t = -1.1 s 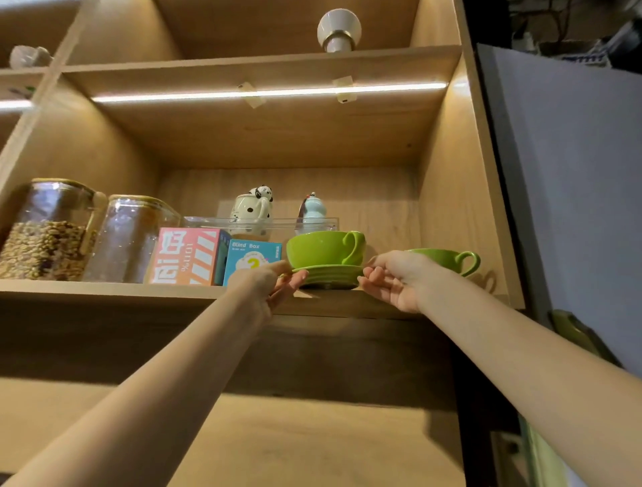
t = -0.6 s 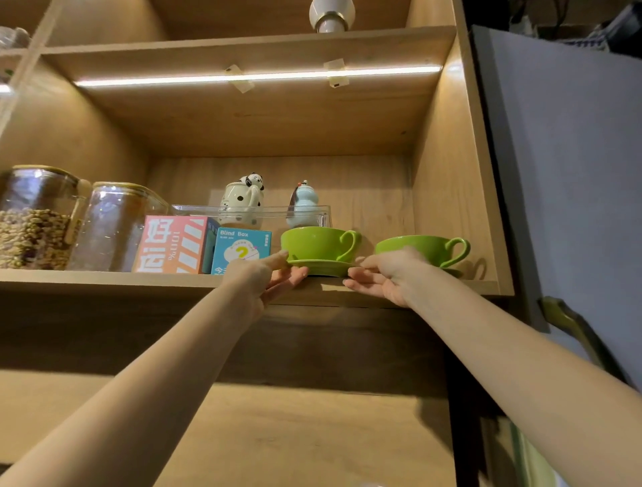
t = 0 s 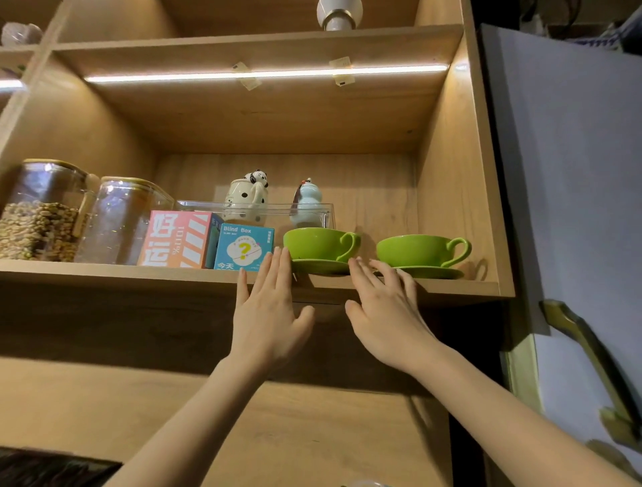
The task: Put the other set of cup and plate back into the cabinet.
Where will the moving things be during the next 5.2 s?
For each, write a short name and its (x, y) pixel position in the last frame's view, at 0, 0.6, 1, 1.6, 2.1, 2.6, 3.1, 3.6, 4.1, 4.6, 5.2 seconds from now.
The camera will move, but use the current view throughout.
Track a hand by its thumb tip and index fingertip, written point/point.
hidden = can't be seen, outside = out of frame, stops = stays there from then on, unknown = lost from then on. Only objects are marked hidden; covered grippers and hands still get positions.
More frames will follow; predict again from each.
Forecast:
left hand: (310, 298)/(285, 239) (303, 293)/(287, 251) (322, 301)/(303, 249) (323, 319)/(303, 259) (329, 315)/(307, 253) (406, 278)/(391, 245) (419, 287)/(405, 253) (425, 294)/(416, 249) (430, 305)/(424, 249) (383, 287)/(364, 230) (347, 301)/(322, 244)
right hand: (346, 290)/(349, 248) (334, 297)/(338, 250) (340, 293)/(346, 263) (338, 293)/(347, 282) (360, 289)/(355, 254) (439, 290)/(446, 248) (445, 298)/(454, 253) (446, 294)/(454, 256) (443, 293)/(454, 255) (431, 281)/(446, 232) (408, 297)/(413, 242)

